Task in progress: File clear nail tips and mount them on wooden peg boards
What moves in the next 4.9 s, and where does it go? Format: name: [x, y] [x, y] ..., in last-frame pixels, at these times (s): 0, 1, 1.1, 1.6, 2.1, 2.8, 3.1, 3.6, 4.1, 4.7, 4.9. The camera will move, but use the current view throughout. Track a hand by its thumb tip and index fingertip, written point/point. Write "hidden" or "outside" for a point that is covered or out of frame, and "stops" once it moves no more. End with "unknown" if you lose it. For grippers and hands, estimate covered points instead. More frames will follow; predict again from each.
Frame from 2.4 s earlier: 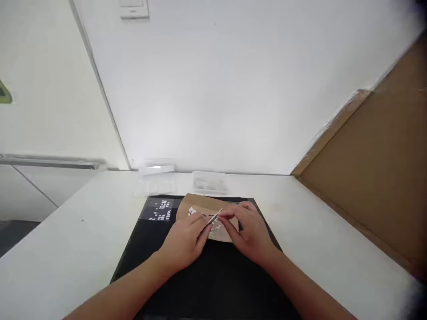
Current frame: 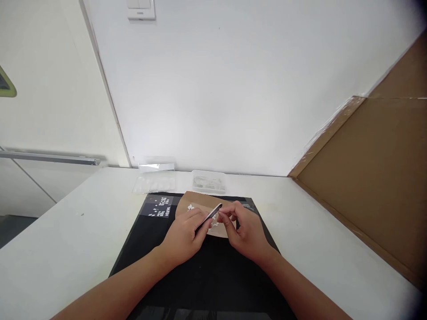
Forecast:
curved black nail file: [205, 220] [202, 218] [197, 213] [194, 208] [190, 210] [216, 260] [207, 266] stops
clear nail tip: [219, 212] [233, 199] [239, 195] [242, 195] hidden hidden hidden hidden hidden hidden hidden
left hand: [210, 222]/[211, 228] [208, 218]/[213, 219] [202, 212]/[206, 210] [196, 209]/[202, 200] [195, 208]/[200, 202] [221, 262]/[220, 253] [216, 243]/[217, 242] [193, 219]/[219, 206] [183, 206]/[187, 177] [193, 201]/[180, 174] [192, 200]/[182, 175]
right hand: [222, 213]/[221, 215] [236, 200]/[237, 200] [245, 195]/[244, 192] [250, 197]/[244, 194] [257, 194]/[249, 183] [250, 191]/[246, 187] [247, 192]/[241, 185] [249, 190]/[245, 185] [250, 189]/[247, 187] [243, 186]/[244, 188] [245, 186]/[245, 189]

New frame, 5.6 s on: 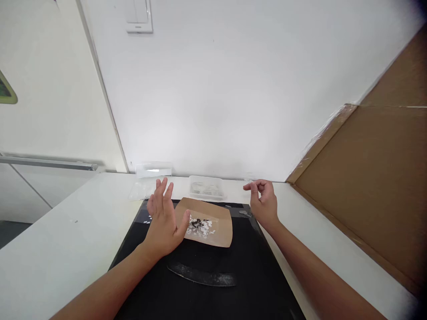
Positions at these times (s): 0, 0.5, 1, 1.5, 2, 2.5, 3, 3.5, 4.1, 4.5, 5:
clear nail tips on a plastic sprue: [250, 182] [208, 214] [205, 219] [195, 207] [195, 207] [209, 220] [213, 233] [212, 233] [210, 227] [212, 231] [206, 224]
left hand: [186, 209]/[175, 182] [198, 227]/[196, 196] [204, 227]/[206, 225] [197, 215]/[198, 215] [196, 214]/[196, 217] [207, 225]/[211, 227] [212, 235]/[215, 240] [209, 229]/[212, 231] [207, 227]/[212, 229] [208, 231]/[215, 230] [204, 224]/[210, 222]
right hand: [252, 183]/[253, 185] [219, 221]/[218, 222] [213, 223]/[212, 226] [233, 201]/[234, 203] [244, 204]/[239, 207] [218, 218]/[209, 208] [217, 219]/[216, 219] [215, 224]/[216, 221] [213, 220]/[210, 213] [213, 225]/[202, 216] [207, 236]/[208, 203]

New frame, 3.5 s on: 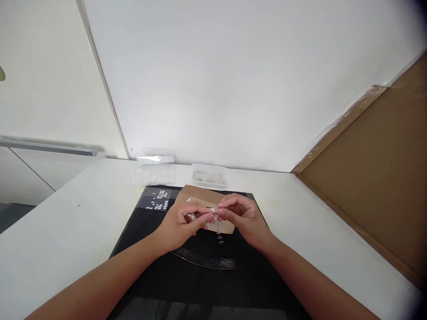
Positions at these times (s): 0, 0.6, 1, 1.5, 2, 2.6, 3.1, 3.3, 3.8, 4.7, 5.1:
clear nail tips on a plastic sprue: [216, 220] [215, 214] [217, 218] [210, 211] [211, 210] [209, 206] [205, 203] [211, 209] [212, 210] [208, 206] [207, 210]
left hand: [214, 216]/[216, 218] [212, 214]/[216, 216] [213, 218]/[220, 217] [208, 211]/[215, 209] [207, 211]/[214, 208] [206, 209]/[211, 206] [204, 206]/[209, 203] [209, 212]/[214, 210] [209, 213]/[216, 211] [206, 208]/[212, 205] [205, 207]/[210, 205]
right hand: [219, 211]/[221, 208] [218, 208]/[214, 200] [218, 212]/[206, 203] [212, 223]/[213, 190] [219, 210]/[219, 186] [235, 203]/[235, 197] [231, 207]/[234, 200] [222, 204]/[220, 190] [229, 202]/[220, 188] [222, 212]/[219, 202] [212, 213]/[210, 207]

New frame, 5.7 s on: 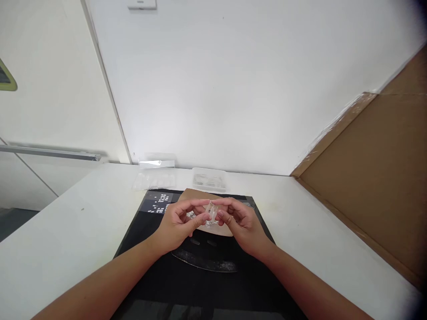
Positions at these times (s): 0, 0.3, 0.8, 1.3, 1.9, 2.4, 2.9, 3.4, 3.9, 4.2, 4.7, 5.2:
clear nail tips on a plastic sprue: [211, 212] [211, 214] [210, 215] [211, 217] [210, 213] [211, 215] [209, 218] stops
left hand: [209, 216]/[211, 202] [209, 220]/[211, 201] [210, 220]/[212, 203] [210, 218]/[212, 208] [208, 220]/[209, 205] [208, 228]/[211, 207] [210, 230]/[211, 213] [208, 223]/[208, 213] [212, 238]/[211, 216] [214, 241]/[214, 220] [210, 221]/[211, 218] [210, 219]/[212, 216]
right hand: [219, 212]/[212, 204] [217, 214]/[211, 207] [216, 217]/[209, 208] [216, 220]/[208, 213] [217, 216]/[211, 206] [218, 220]/[211, 212] [213, 225]/[208, 216] [213, 224]/[207, 214] [214, 223]/[213, 216] [209, 233]/[216, 231] [207, 232]/[213, 226] [210, 226]/[216, 224]

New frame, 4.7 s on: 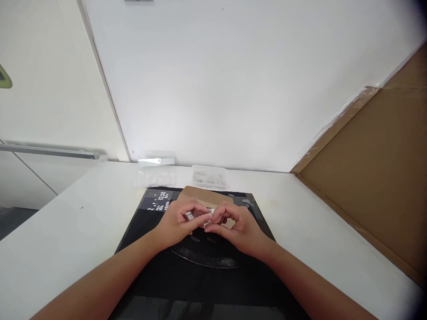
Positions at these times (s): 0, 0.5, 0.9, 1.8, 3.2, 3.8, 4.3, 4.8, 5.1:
clear nail tips on a plastic sprue: [209, 217] [210, 216] [212, 215] [211, 212] [210, 210] [201, 215] [203, 208] [210, 214] [211, 213]
left hand: [209, 218]/[211, 215] [209, 216]/[211, 214] [212, 228]/[214, 224] [210, 216]/[210, 208] [203, 215]/[209, 212] [197, 220]/[207, 218] [199, 210]/[206, 205] [209, 215]/[214, 213] [210, 215]/[211, 213]
right hand: [207, 229]/[212, 224] [210, 224]/[216, 221] [216, 213]/[222, 211] [217, 211]/[224, 210] [217, 207]/[216, 205] [222, 200]/[217, 200] [221, 205]/[216, 201] [213, 214]/[211, 212] [215, 208]/[213, 211]

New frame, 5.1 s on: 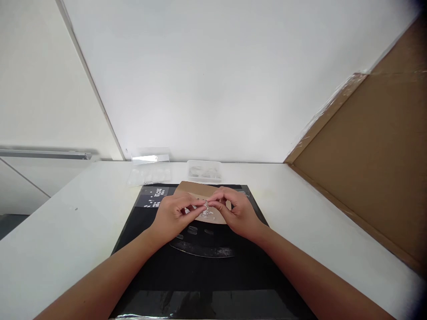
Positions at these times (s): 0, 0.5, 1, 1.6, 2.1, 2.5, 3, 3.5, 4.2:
curved black nail file: [201, 250] [207, 252] [210, 237] [199, 201] [201, 203] stops
clear nail tip: hidden [220, 185] [220, 185] [220, 187] [223, 188] [220, 189] [218, 192] [211, 198] [219, 193]
left hand: [205, 208]/[207, 206] [211, 268]/[208, 248] [212, 240]/[204, 240] [200, 200]/[200, 210] [206, 204]/[207, 214] [208, 207]/[207, 220] [206, 205]/[208, 218] [205, 204]/[204, 216] [206, 206]/[207, 211]
right hand: [210, 201]/[208, 204] [224, 184]/[218, 182] [224, 186]/[220, 185] [224, 192]/[222, 192] [227, 190]/[225, 190] [222, 191]/[224, 193] [221, 193]/[222, 199] [215, 198]/[216, 204] [221, 194]/[222, 196]

